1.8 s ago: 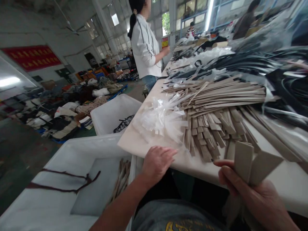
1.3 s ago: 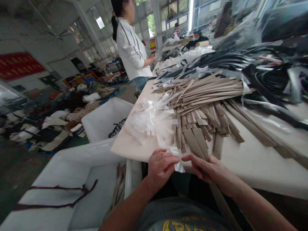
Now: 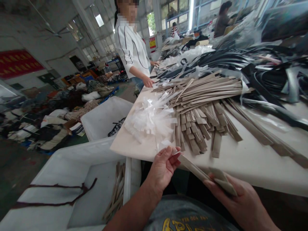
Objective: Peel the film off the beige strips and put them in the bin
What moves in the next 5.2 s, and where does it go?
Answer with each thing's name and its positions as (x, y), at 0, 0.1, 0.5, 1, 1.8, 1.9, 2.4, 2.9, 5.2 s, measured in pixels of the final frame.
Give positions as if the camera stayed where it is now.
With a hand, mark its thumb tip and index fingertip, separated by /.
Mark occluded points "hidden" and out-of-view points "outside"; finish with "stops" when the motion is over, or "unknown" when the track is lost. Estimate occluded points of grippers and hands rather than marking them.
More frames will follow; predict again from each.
small bunch of beige strips: (225, 184) (222, 194) (216, 186) (211, 185) (207, 171) (207, 173) (199, 175) (196, 172) (239, 151)
beige strip: (197, 171) (197, 172) (192, 164) (192, 166) (184, 155) (183, 153) (180, 160) (179, 158) hidden
clear film sleeve: (169, 150) (170, 149) (170, 147) (172, 147) (179, 148) (178, 147) (174, 154) (173, 152) hidden
left hand: (170, 147)/(172, 150) (171, 147)/(174, 149) (173, 148)/(174, 149) (178, 152)/(181, 153) (190, 159)/(194, 159) (189, 158)/(192, 155) (174, 149)/(177, 146) (175, 151)/(179, 151) (134, 145)/(136, 144)
right hand: (204, 181)/(207, 184) (206, 183)/(206, 183) (208, 179)/(204, 177) (203, 176)/(200, 176) (194, 172)/(197, 185) (194, 173)/(195, 184) (190, 174)/(193, 183) (187, 173)/(190, 181) (221, 144)/(215, 147)

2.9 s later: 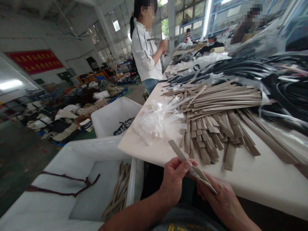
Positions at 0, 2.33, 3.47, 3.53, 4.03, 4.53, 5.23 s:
small bunch of beige strips: (207, 182) (257, 166) (208, 168) (205, 166) (221, 159) (233, 163) (230, 171)
clear film sleeve: hidden hidden (183, 159) (183, 160) (197, 144) (200, 150) (191, 149)
left hand: (186, 158)/(190, 159) (143, 146)/(144, 146) (182, 164)/(192, 166) (182, 166)/(192, 168) (179, 161)/(184, 155) (215, 207)/(209, 213) (198, 148)/(194, 152)
right hand: (197, 182)/(199, 191) (236, 157)/(228, 159) (191, 151)/(191, 167) (187, 152)/(190, 164) (203, 145)/(204, 155) (212, 152)/(209, 160) (224, 165)/(211, 171)

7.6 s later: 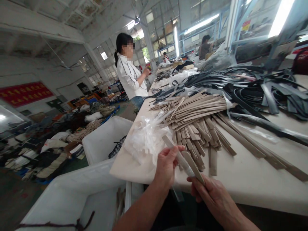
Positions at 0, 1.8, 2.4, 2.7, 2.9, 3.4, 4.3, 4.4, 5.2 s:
beige strip: hidden hidden (219, 193) (212, 197) (206, 197) (204, 193) (205, 181) (206, 182) (209, 188)
clear film sleeve: hidden (178, 184) (179, 192) (177, 176) (174, 165) (174, 162) (183, 173) (183, 173) (181, 178)
left hand: (178, 148)/(182, 149) (111, 180)/(116, 183) (180, 188)/(186, 193) (177, 172)/(179, 175) (174, 162)/(174, 164) (178, 163)/(180, 164) (186, 174)/(194, 172) (188, 175)/(196, 175) (197, 182)/(203, 186)

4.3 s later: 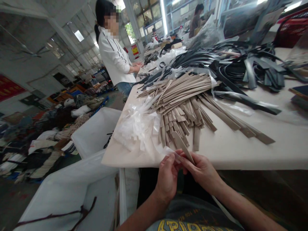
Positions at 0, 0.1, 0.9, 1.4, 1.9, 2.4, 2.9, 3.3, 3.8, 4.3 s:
beige strip: (189, 157) (190, 158) (192, 162) (206, 162) (197, 165) (199, 166) (196, 169) (198, 169) (203, 172) (198, 172)
left hand: (172, 153)/(179, 151) (173, 154)/(180, 153) (182, 159)/(187, 161) (175, 149)/(177, 151) (174, 148)/(174, 149) (174, 149)/(175, 150) (176, 150)/(176, 151) (177, 151)/(177, 152) (176, 152)/(176, 154) (178, 153)/(178, 154)
right hand: (181, 157)/(178, 162) (179, 157)/(178, 161) (189, 162)/(188, 164) (203, 165)/(204, 183) (197, 169)/(201, 190) (198, 171)/(201, 192) (196, 172)/(201, 193) (198, 173)/(203, 195) (203, 177)/(208, 201) (198, 177)/(206, 202)

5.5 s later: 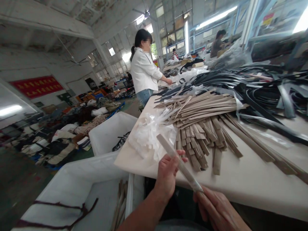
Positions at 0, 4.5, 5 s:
large bunch of beige strips: hidden (249, 136) (286, 153)
right hand: (195, 188)/(194, 203) (236, 130)/(243, 130) (255, 137)/(258, 142)

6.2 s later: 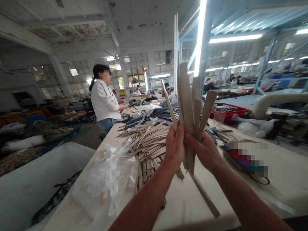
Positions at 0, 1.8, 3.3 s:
beige strip: (172, 116) outside hidden
clear film sleeve: (169, 107) (118, 195) hidden
large bunch of beige strips: (191, 125) (182, 195) hidden
left hand: (182, 125)/(185, 121) (119, 229)/outside unknown
right hand: (184, 134)/(182, 127) (163, 205)/(163, 200) unknown

